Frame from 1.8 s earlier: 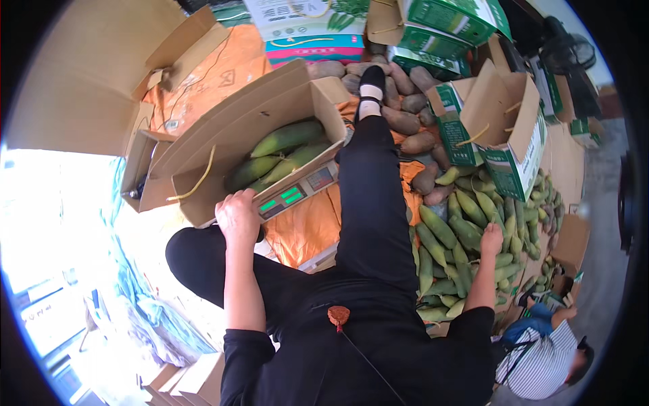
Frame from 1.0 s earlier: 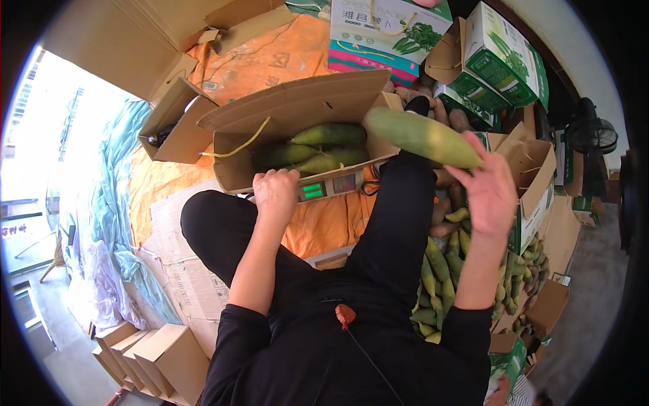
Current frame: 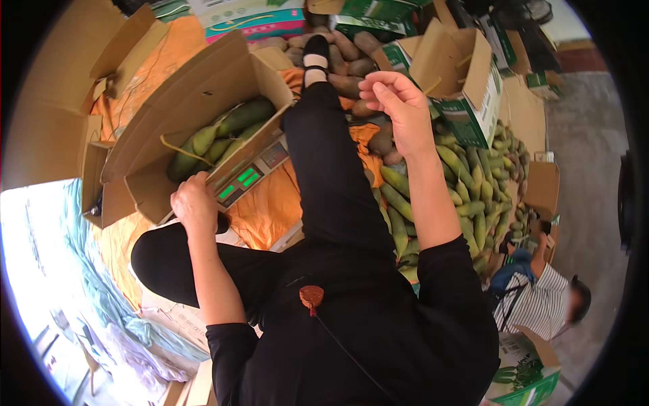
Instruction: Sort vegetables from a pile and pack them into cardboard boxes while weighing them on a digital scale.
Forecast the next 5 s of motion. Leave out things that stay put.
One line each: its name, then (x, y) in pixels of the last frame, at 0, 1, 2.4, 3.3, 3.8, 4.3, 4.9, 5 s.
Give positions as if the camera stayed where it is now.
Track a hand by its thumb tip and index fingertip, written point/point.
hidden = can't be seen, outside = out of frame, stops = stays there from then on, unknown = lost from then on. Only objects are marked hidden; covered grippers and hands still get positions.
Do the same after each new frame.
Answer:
green radish: (400, 203) (397, 203) (406, 123) (194, 161) hidden hidden hidden hidden
right hand: (375, 87)/(367, 81) (410, 218)/(415, 215) (449, 124)/(439, 132) (195, 155)/(205, 138) (396, 139)/(394, 139) (410, 203)/(410, 202) (435, 212)/(434, 212) (434, 212)/(434, 211)

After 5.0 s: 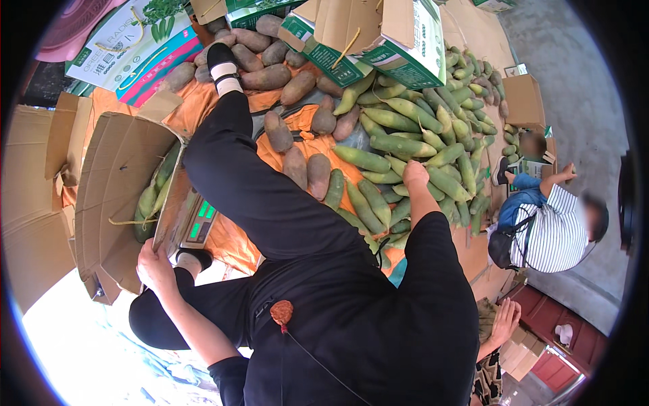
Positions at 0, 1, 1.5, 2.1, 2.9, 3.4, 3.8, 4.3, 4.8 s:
cardboard box with yellow rope handles: (132, 198) (128, 201) (136, 199) (130, 207) (131, 214) (122, 224) (120, 229) (135, 202) (137, 205)
green radish with long root: (402, 145) (394, 144) (315, 105) (99, 241) (121, 191) (123, 234) (158, 235) stops
left hand: (159, 248)/(156, 243) (157, 250)/(153, 244) (166, 246)/(164, 244) (166, 241)/(164, 242) (161, 249)/(147, 247) (132, 269)/(126, 266) (124, 280)/(116, 277) (97, 290)/(90, 283) (126, 261)/(131, 275)
right hand: (407, 168)/(407, 167) (406, 133)/(406, 138) (399, 87)/(394, 108) (37, 193)/(59, 219) (40, 183)/(61, 208) (56, 273)/(78, 277) (128, 157)/(132, 152) (170, 106)/(188, 102) (164, 128)/(179, 110)

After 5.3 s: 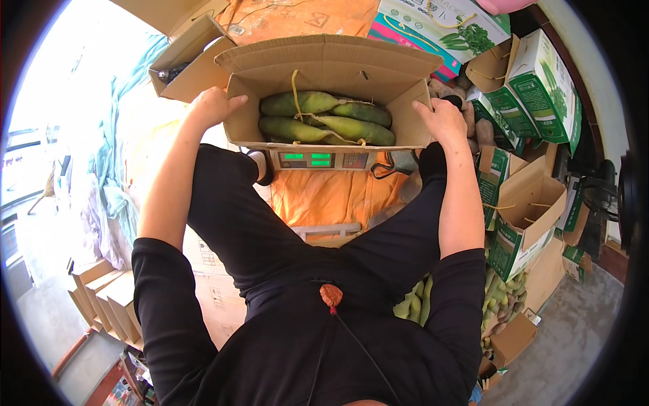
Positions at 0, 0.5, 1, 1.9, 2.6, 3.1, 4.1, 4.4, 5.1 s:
cardboard box with yellow rope handles: (327, 99) (327, 100) (299, 77) (186, 241) (212, 275) (212, 275) (212, 275) (212, 275) hidden
green and white printed cardboard box: (527, 215) (527, 215) (527, 215) (527, 215) (527, 215) (539, 223) (537, 225) (552, 227) (460, 71)
left hand: (245, 101)/(222, 111) (244, 101)/(228, 109) (214, 83)/(202, 94) (149, 271)/(149, 273) (135, 247)/(128, 243) (109, 203)/(103, 195) (218, 130)/(223, 120) (222, 125)/(227, 118) (253, 118)/(259, 103)
right hand: (416, 105)/(425, 110) (420, 104)/(428, 110) (410, 81)/(416, 84) (216, 213)/(223, 207) (251, 137)/(258, 133) (517, 199)/(519, 196) (571, 226)/(572, 225) (600, 243)/(599, 239) (532, 114)/(525, 111)

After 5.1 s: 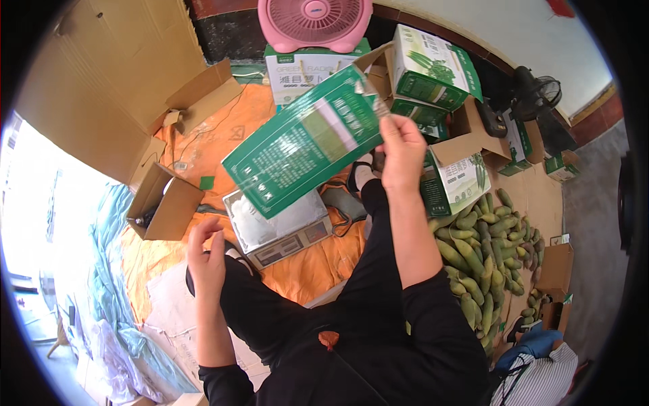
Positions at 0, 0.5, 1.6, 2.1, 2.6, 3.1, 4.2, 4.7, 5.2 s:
green and white printed cardboard box: (309, 140) (282, 159) (278, 187) (268, 193) (271, 193) (267, 197) (270, 196) stops
green radish: hidden hidden (414, 261) (414, 261) (412, 263) (406, 180) (281, 221) stops
left hand: (218, 233)/(217, 222) (220, 227)/(215, 211) (272, 231)/(264, 209) (252, 241)/(251, 231) (259, 241)/(256, 235) (256, 244)/(256, 239) (255, 244)/(251, 238) (256, 243)/(251, 237) (255, 245)/(256, 240)
right hand: (387, 118)/(383, 119) (249, 236)/(243, 225) (416, 181)/(411, 171) (426, 259)/(438, 256) (410, 279)/(421, 271) (407, 186)/(421, 161) (356, 175)/(356, 159) (384, 269)/(391, 268) (383, 265)/(390, 260)

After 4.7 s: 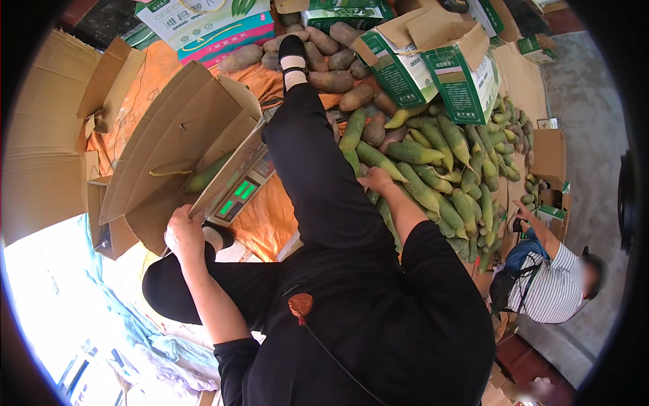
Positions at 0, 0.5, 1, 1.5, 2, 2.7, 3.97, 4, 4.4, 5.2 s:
long green radish: hidden hidden (358, 75) (164, 181) (194, 164) (205, 158) stops
green radish: (380, 161) (380, 161) (380, 161) (380, 161) (380, 161) (375, 161) (323, 52) (301, 51) (169, 161) (222, 158)
right hand: (356, 181)/(364, 176) (355, 174)/(362, 166) (341, 98)/(350, 65) (165, 190)/(149, 182) (173, 194)/(162, 182) (387, 171)/(385, 178) (361, 56)/(367, 22) (342, 55)/(346, 16) (189, 162)/(177, 151) (215, 121)/(210, 109)

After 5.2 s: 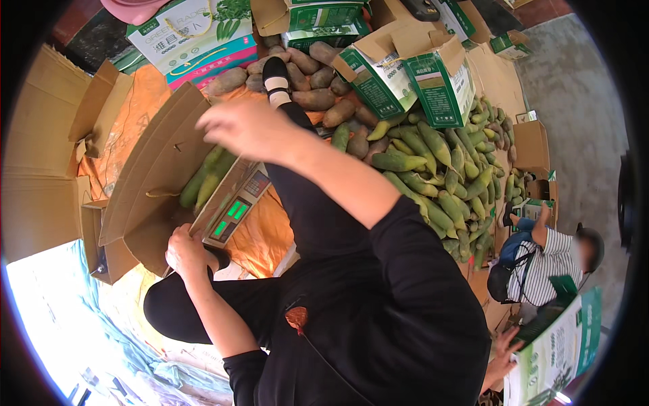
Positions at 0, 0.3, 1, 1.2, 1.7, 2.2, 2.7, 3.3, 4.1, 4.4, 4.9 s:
dark green radish: (398, 161) (398, 161) (392, 162) (389, 162) (318, 93) (182, 198) (192, 197) (192, 197) (190, 202) (200, 194) (207, 202)
left hand: (199, 232)/(191, 228) (199, 231)/(192, 228) (199, 235)/(196, 231) (199, 236)/(197, 231) (199, 234)/(199, 228) (217, 221)/(216, 213) (214, 218)/(213, 214) (210, 216)/(204, 211) (173, 207)/(166, 202) (195, 209)/(183, 191) (205, 211)/(194, 195)
right hand: (215, 136)/(210, 125) (379, 117)/(378, 114) (400, 180)/(405, 162) (397, 180)/(404, 160) (341, 119)/(333, 83) (193, 198)/(179, 183) (179, 185)/(167, 177) (377, 160)/(379, 153) (401, 201)/(410, 184) stops

